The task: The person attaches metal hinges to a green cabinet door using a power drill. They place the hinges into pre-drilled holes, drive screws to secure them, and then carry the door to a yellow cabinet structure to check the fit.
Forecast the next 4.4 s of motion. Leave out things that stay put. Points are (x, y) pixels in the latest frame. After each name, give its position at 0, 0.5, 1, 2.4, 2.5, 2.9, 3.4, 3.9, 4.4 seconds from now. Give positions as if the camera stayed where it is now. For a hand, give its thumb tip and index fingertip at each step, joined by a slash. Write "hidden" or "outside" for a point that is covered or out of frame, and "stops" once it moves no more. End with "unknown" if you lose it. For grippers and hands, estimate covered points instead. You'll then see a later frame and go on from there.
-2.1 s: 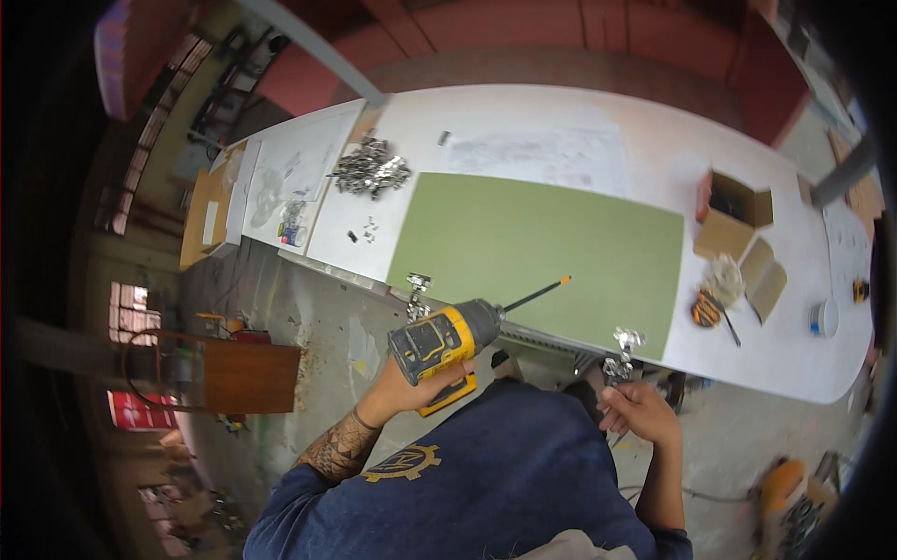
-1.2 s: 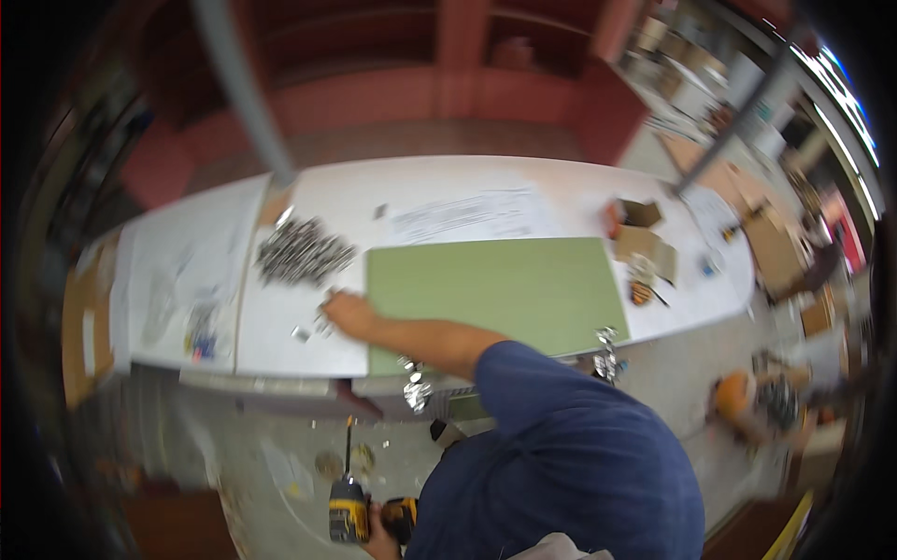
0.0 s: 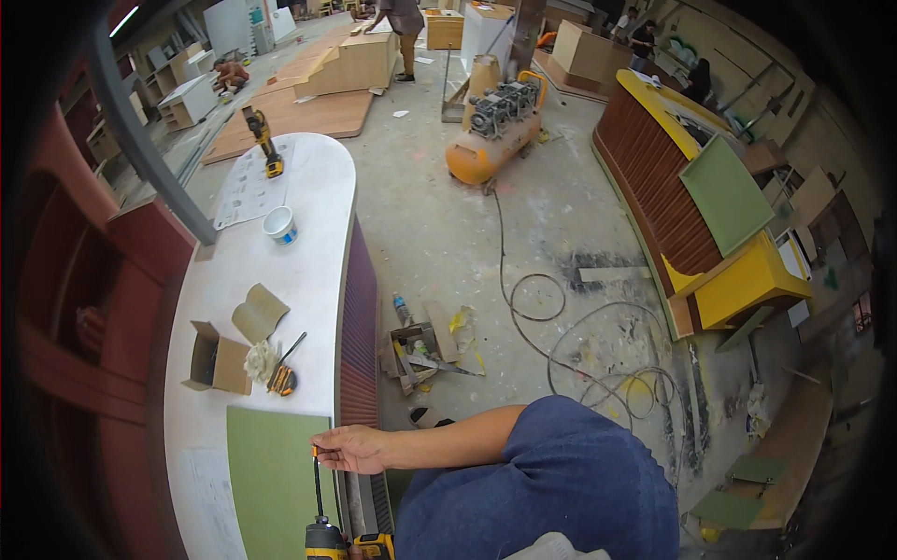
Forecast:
yellow and black power drill: (328, 543) (334, 545) (333, 542) (275, 465) (276, 465) (270, 464) outside outside outside
left hand: (339, 521)/(331, 517) (355, 522)/(349, 520) (356, 531)/(344, 528) (293, 478)/(282, 466) (293, 477)/(283, 465) (290, 471)/(282, 463) outside outside outside
right hand: (317, 434)/(312, 439) (324, 434)/(320, 440) (329, 450)/(325, 455) (331, 450)/(324, 458) (333, 451)/(328, 461) (341, 454)/(343, 469) (346, 493)/(355, 499) outside outside

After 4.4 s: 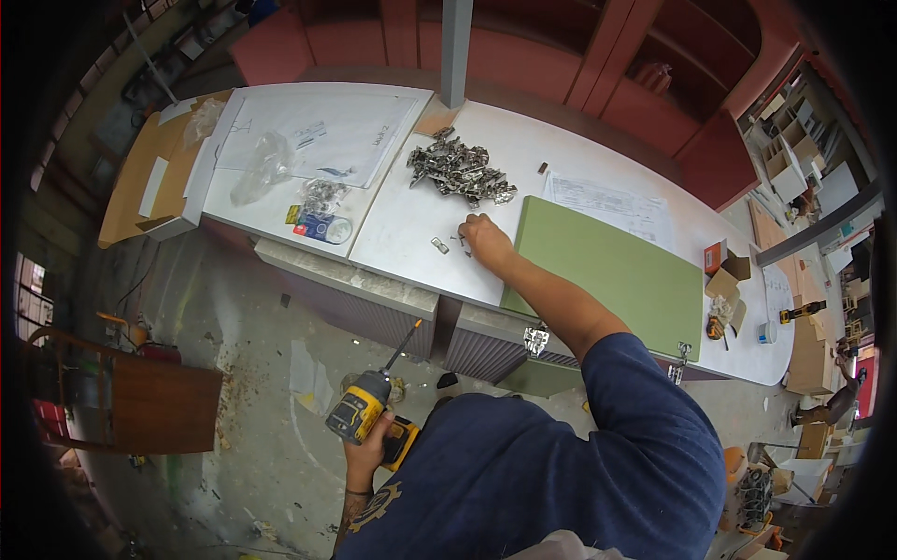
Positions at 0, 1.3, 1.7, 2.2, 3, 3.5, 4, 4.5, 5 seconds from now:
yellow and black power drill: (362, 407) (456, 338) (435, 279) (452, 272) (439, 305) (347, 202) (358, 197) (360, 190) (372, 191)
small metal screw: (461, 231) (528, 267) (539, 256) (565, 265) (524, 209) hidden hidden hidden hidden
left hand: (390, 411)/(384, 408) (460, 349)/(450, 348) (438, 293)/(441, 279) (456, 281)/(462, 268) (438, 215)/(442, 194) (370, 223)/(376, 211) (379, 200)/(381, 191) (379, 195)/(379, 187) (457, 298)/(445, 269)
right hand: (472, 234)/(469, 233) (544, 261)/(537, 255) (553, 257)/(547, 255) (575, 265)/(568, 267) (534, 207)/(527, 210) (549, 274)/(550, 262) (625, 373)/(621, 377) (664, 368)/(672, 385) (696, 351)/(703, 351)

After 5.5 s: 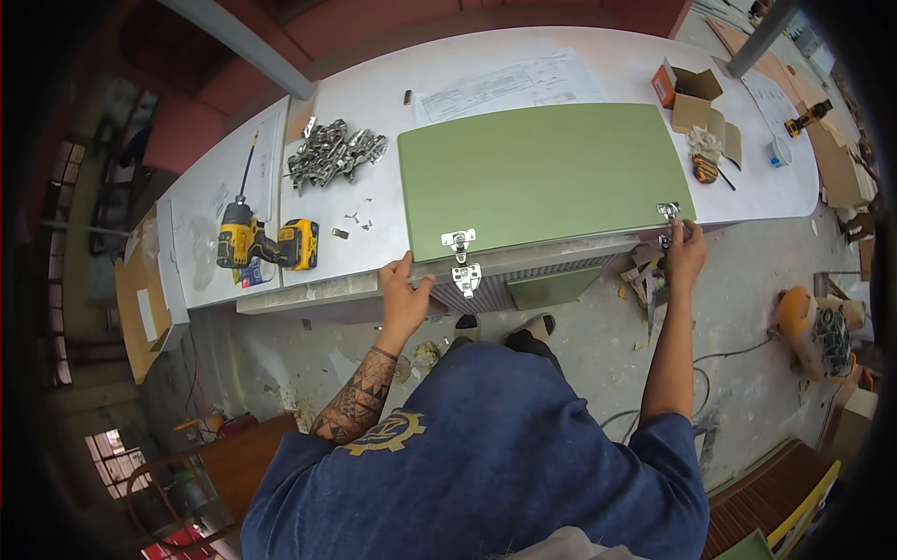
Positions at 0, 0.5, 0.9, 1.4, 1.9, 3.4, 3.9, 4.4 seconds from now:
green cabinet door with metal hinges: (544, 175) (534, 174) (540, 175) (568, 160) (598, 281) (607, 484) (592, 549) outside
left hand: (427, 274)/(408, 252) (426, 267)/(418, 251) (398, 250)/(400, 246) (382, 223)/(391, 224) (414, 196)/(446, 201) (615, 508)/(625, 498) (602, 551)/(606, 548) outside
right hand: (675, 218)/(685, 219) (681, 195)/(692, 190) (680, 187)/(686, 202) (722, 215)/(712, 232) (680, 435)/(667, 422) (440, 488)/(438, 481) (485, 538)/(483, 531) (474, 513)/(471, 514)

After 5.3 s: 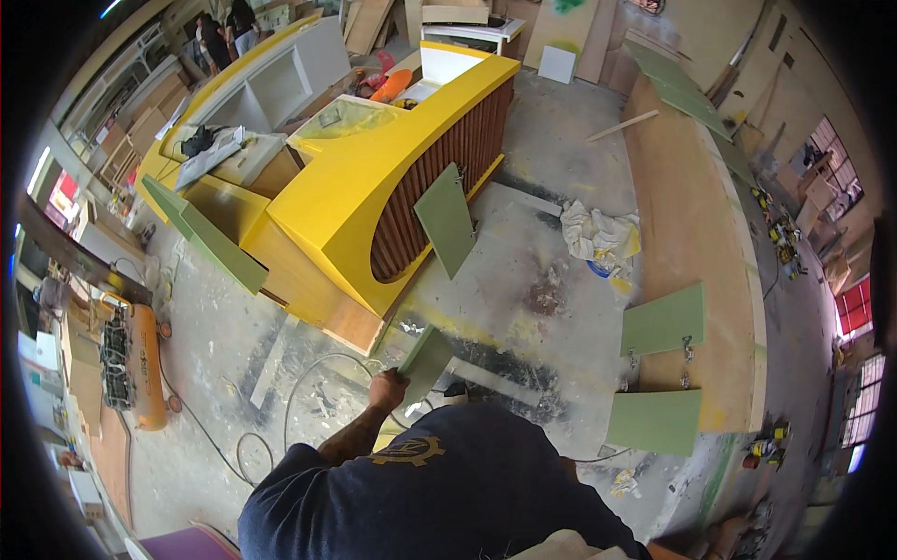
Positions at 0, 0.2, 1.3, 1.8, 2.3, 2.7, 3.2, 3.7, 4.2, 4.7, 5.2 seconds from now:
green cabinet door with metal hinges: (425, 364) (443, 329) (450, 262) (442, 264) (435, 256) stops
left hand: (409, 376)/(400, 370) (425, 339)/(416, 335) (440, 259)/(431, 256) (433, 261)/(426, 260) (420, 252)/(410, 251) (425, 258)/(410, 255) (466, 370)/(457, 382) (467, 380)/(463, 383) (498, 501)/(498, 503) (516, 498)/(515, 495) (547, 526)/(548, 522)
right hand: (550, 448)/(549, 456) (548, 436)/(551, 443) (594, 316)/(593, 324) (589, 251)/(588, 257) (582, 273)/(585, 281) (564, 258)/(567, 269) (537, 263)/(541, 266) (524, 294)/(528, 292) (501, 353)/(507, 349) (471, 378)/(475, 367) (392, 448)/(397, 441)

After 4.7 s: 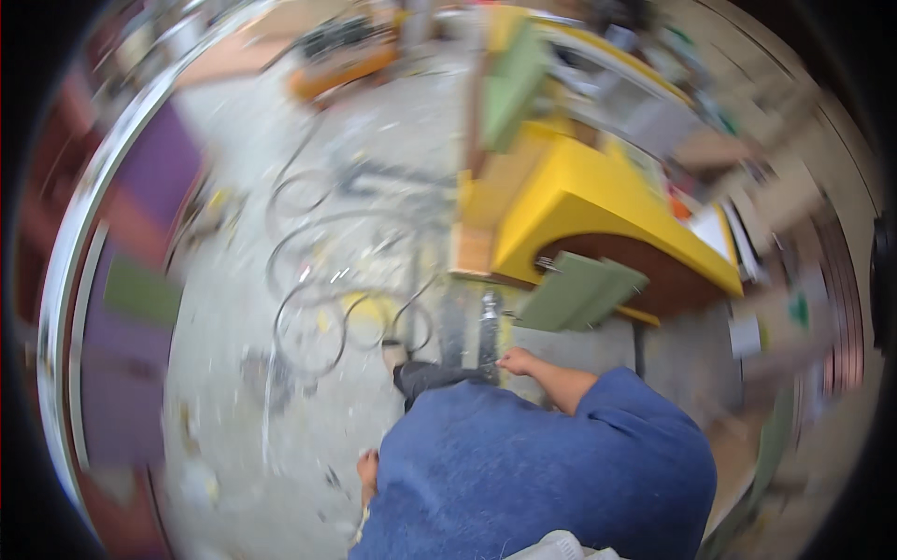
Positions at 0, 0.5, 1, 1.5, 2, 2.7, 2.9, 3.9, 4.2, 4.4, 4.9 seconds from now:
green cabinet door with empty hinge holes: (142, 291) (142, 291) (142, 291) (142, 291) (142, 291) (142, 291) (142, 291) (151, 288) (148, 265) (144, 235) (137, 172)
left hand: (373, 447)/(373, 446) (351, 487)/(355, 487) (328, 465)/(332, 466) (239, 457)/(245, 459) (180, 402)/(184, 402) (134, 383)/(139, 383) (129, 356)/(133, 357) (135, 300)/(133, 302) (131, 261)/(131, 266) (115, 226)/(117, 238) (82, 216)/(91, 217)
right hand: (492, 361)/(500, 363) (393, 311)/(400, 314) (331, 324)/(339, 324) (282, 303)/(291, 305) (240, 307)/(249, 308) (150, 286)/(156, 289) (156, 293)/(161, 293) (189, 310)/(201, 315) (167, 289)/(178, 286) (140, 272)/(149, 250) (119, 184)/(126, 177)

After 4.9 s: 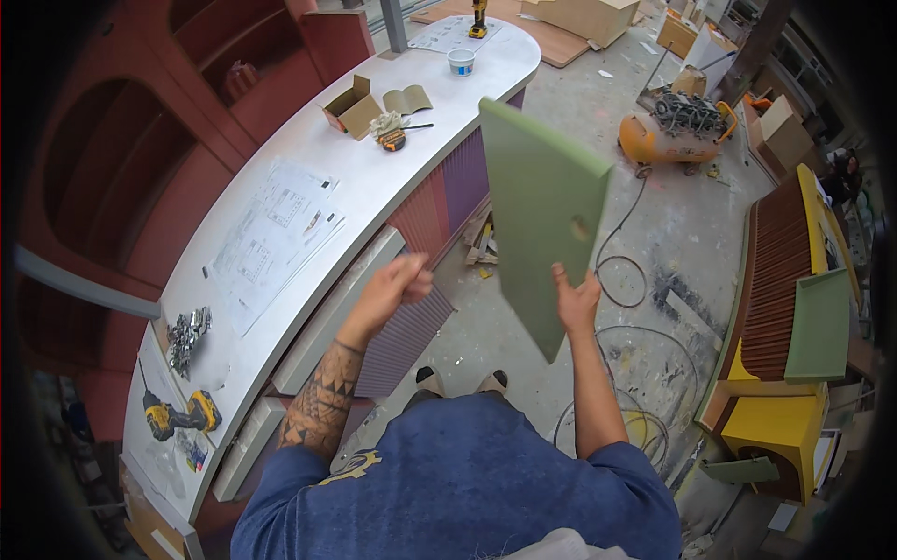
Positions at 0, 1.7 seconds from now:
green cabinet door with empty hinge holes: (544, 224) (297, 243)
left hand: (414, 261)/(427, 261) (227, 303)/(229, 304)
right hand: (554, 265)/(565, 254) (406, 255)/(408, 269)

